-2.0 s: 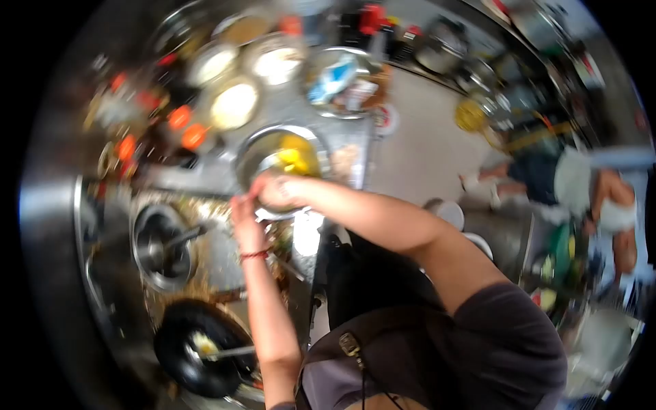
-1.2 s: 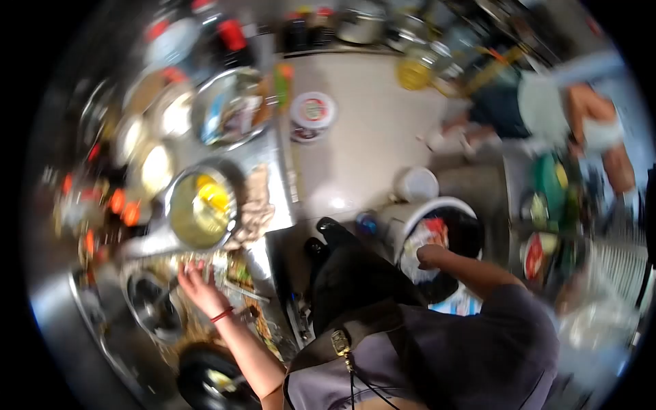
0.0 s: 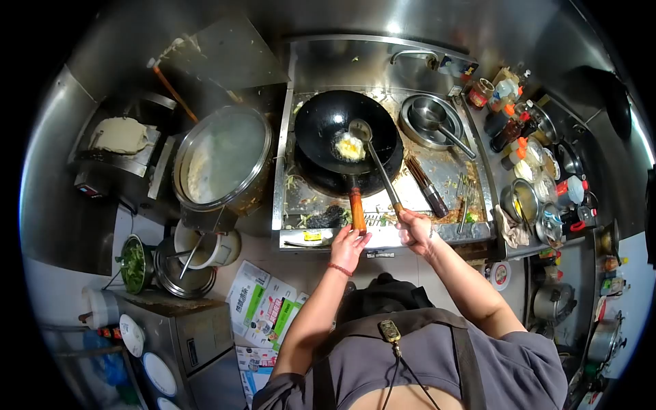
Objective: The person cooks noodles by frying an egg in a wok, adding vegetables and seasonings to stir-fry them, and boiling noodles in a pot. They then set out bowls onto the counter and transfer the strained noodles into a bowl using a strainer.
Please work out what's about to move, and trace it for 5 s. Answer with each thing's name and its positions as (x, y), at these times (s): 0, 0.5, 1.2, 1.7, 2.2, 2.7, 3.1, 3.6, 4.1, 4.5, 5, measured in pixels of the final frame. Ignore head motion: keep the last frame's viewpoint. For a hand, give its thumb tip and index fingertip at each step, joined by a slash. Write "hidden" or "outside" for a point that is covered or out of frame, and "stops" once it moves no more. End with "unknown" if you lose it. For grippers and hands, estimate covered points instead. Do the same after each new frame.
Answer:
wok ladle with wooden grip: (380, 170) (412, 178) (400, 168) (405, 158) (381, 173) (415, 156) (402, 159) (405, 160) (398, 156) (380, 177) (414, 186)
fried egg: (350, 149) (350, 151) (343, 143) (354, 148) (346, 162) (374, 158) (374, 158) (374, 158) (374, 158) (348, 165) (363, 152)
left hand: (356, 230)/(356, 225) (356, 239)/(356, 229) (357, 243)/(355, 229) (326, 292)/(325, 283) (326, 300)/(323, 292) (320, 301)/(317, 294) (320, 304)/(318, 296) (320, 303)/(319, 295) (318, 300)/(316, 293) (320, 309)/(319, 303) (309, 308)/(307, 302)
right hand: (402, 211)/(396, 212) (463, 225)/(457, 204) (441, 204)/(436, 188) (430, 189)/(428, 179) (418, 205)/(411, 197) (438, 197)/(438, 181) (422, 200)/(423, 185) (426, 204)/(427, 187) (422, 192)/(421, 176) (415, 218)/(409, 205) (463, 227)/(455, 206)

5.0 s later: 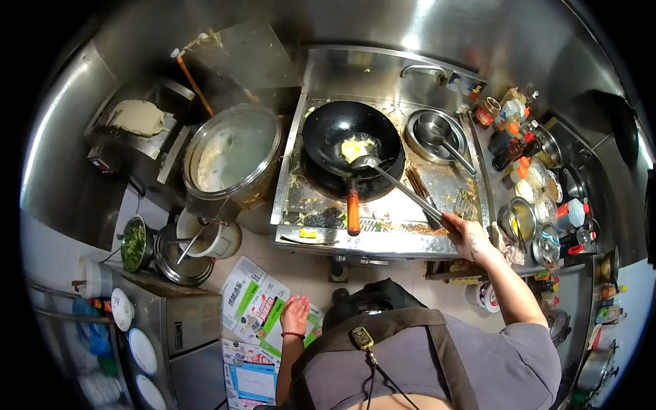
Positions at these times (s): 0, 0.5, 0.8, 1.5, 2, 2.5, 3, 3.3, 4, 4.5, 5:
wok ladle with wooden grip: (408, 192) (399, 150) (391, 173) (376, 174) (391, 180) (381, 171) (380, 177) stops
fried egg: (356, 150) (355, 148) (351, 150) (341, 157) (351, 153) stops
wide steel water scoop: (433, 130) (433, 130) (433, 130) (433, 130) (433, 130) (433, 130) (433, 130) (432, 128) (458, 194) (447, 204) (447, 204)
left hand: (295, 302)/(295, 296) (299, 304)/(298, 300) (295, 319)/(294, 315) (295, 308)/(293, 304) (293, 313)/(291, 309) (298, 317)/(297, 312) (285, 312)/(284, 308) (321, 337)/(317, 335) (265, 346)/(262, 341) (225, 314)/(222, 308) (183, 253)/(178, 255)
right hand: (451, 233)/(445, 212) (425, 183)/(425, 169) (422, 207)/(417, 199) (400, 215)/(400, 201) (413, 203)/(411, 207) (404, 216)/(399, 197) (454, 181)/(459, 172) (457, 167)/(460, 166) (467, 256)/(476, 252) (238, 303)/(240, 295) (169, 238)/(172, 243)

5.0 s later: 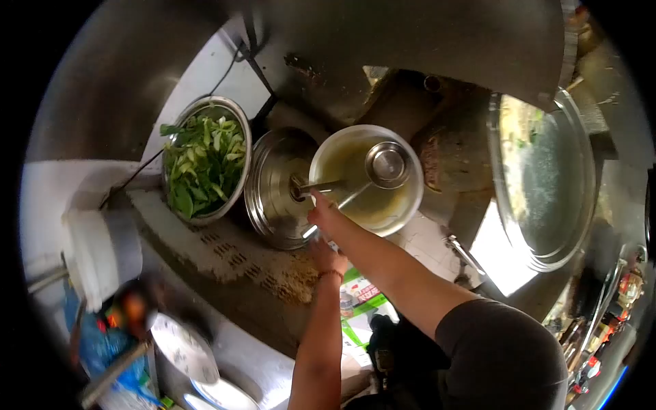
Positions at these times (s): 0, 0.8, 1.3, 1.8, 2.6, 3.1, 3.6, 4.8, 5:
long-handled steel soup ladle: (387, 164) (358, 174) (360, 182) (363, 194) (484, 243) (574, 192) (597, 121) hidden hidden
mesh strainer with steel handle: (364, 184) (354, 165) (409, 260) (580, 203) (571, 215) (593, 197) (596, 209) (627, 224) (641, 216)
left hand: (341, 242)/(323, 235) (409, 239)/(396, 242) (364, 265)/(370, 270) (339, 298)/(330, 296) (417, 397)/(412, 401) outside (552, 354)/(554, 339) unknown
right hand: (309, 192)/(309, 201) (418, 288)/(399, 287) outside (581, 352)/(590, 342) (577, 347)/(576, 347) (557, 363)/(559, 355) (560, 372)/(560, 364) (583, 362)/(582, 362) (598, 367)/(595, 375)

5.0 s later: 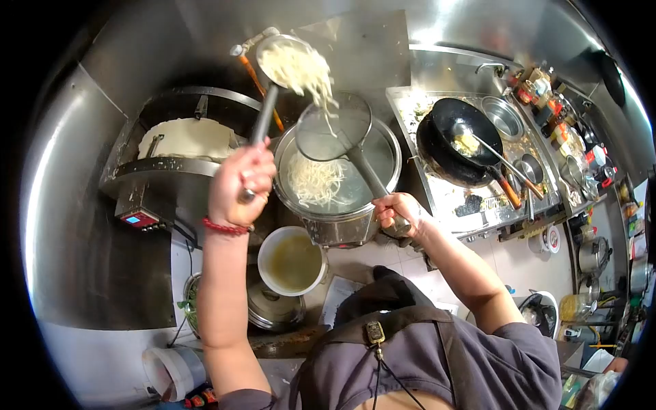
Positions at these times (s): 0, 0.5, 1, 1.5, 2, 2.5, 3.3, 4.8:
wok ladle with wooden grip: (500, 160) (500, 160) (500, 160) (500, 160) (500, 160) (500, 160) (499, 150) (509, 185)
fried egg: (465, 143) (465, 143) (465, 143) (465, 143) (465, 143) (465, 143) (465, 143) (466, 159)
long-handled steel soup ladle: (285, 61) (273, 136) (504, 171) (578, 136) (515, 88) (452, 105) (352, 241) (423, 235)
mesh strainer with steel handle: (333, 127) (335, 157) (445, 142) (532, 111) (501, 118) stops
curved steel faucet spout: (489, 65) (489, 65) (489, 65) (489, 65) (489, 65) (513, 75) (520, 83) (520, 83)
left hand: (254, 146)/(272, 138) (295, 222)/(280, 207) (414, 254)/(430, 245) (530, 216)/(524, 212) (483, 214)/(469, 209) (406, 230)/(390, 213) (318, 277)/(318, 272) (455, 311)/(451, 310)
right hand: (378, 201)/(385, 205) (391, 239)/(397, 242) (558, 297)/(545, 288) (574, 165)/(571, 167) (521, 113)/(522, 104) (517, 87)/(512, 83) (529, 181)/(527, 170) (543, 218)/(539, 204)

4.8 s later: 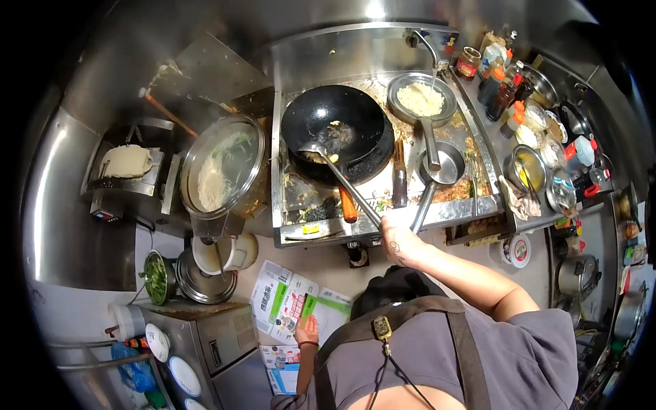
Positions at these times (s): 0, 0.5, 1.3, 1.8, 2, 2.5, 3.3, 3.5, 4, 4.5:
steel mixing bowl: (526, 169) (526, 169) (526, 169) (526, 169) (526, 169) (526, 169) (524, 171) (523, 169) (371, 184) (287, 226)
pair of dark chopsticks: (528, 180) (528, 180) (528, 180) (528, 180) (528, 180) (528, 180) (525, 182) (526, 184) (377, 214) (294, 250)
wok ladle with wooden grip: (351, 189) (364, 184) (367, 177) (378, 165) (401, 159) (622, 143) (600, 148) (607, 146) (457, 127) (386, 153)
fried egg: (316, 157) (320, 153) (311, 149) (320, 131) (324, 112) (558, 30) (573, 132) (573, 132) hidden hidden
left hand: (299, 318)/(302, 316) (295, 316)/(298, 313) (294, 321)/(300, 320) (296, 334)/(305, 328) (305, 316)/(312, 316) (466, 247)/(465, 243) (520, 183)/(517, 179) (525, 186)/(516, 178) (364, 237)/(357, 222) (287, 268)/(279, 256)
right hand: (390, 240)/(389, 219) (391, 226)/(391, 225) (399, 200)/(389, 203) (411, 185)/(394, 190) (436, 185)/(411, 186) (628, 178)/(619, 161) (597, 159)/(597, 163) (609, 157)/(608, 156) (494, 171)/(483, 161) (414, 164)/(428, 145)

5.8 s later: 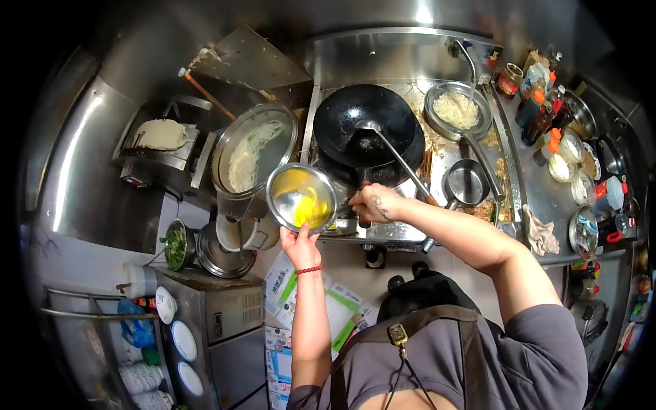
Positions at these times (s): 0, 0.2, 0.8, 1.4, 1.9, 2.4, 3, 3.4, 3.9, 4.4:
steel mixing bowl: (302, 198) (299, 195) (323, 141) (331, 107) (510, 131) (562, 185) (549, 189) stops
pair of dark chopsticks: (339, 209) (333, 214) (321, 168) hidden hidden (560, 200) stops
wok ladle with wooden grip: (402, 164) (402, 164) (402, 164) (445, 180) (427, 162) (442, 166) (409, 179) (384, 170) (376, 172) (361, 176)
scrambled eggs: hidden hidden hidden (414, 132) (419, 133) (434, 139) (361, 149) (346, 154) (355, 143) (333, 156)
left hand: (306, 222)/(294, 215) (304, 219)/(293, 212) (324, 161)/(313, 150) (332, 121)/(325, 119) (509, 148)/(508, 147) (562, 196)/(556, 195) (356, 214)/(361, 218) (337, 223)/(345, 226) (271, 300)/(277, 298) (244, 298)/(250, 298)
right hand: (358, 202)/(354, 199) (355, 204)/(350, 202) (372, 191)/(379, 167) (472, 235)/(469, 224) (444, 217)/(443, 203) (462, 201)/(456, 185) (434, 213)/(427, 205) (402, 206)/(400, 196) (414, 207)/(409, 197) (372, 218)/(375, 208)

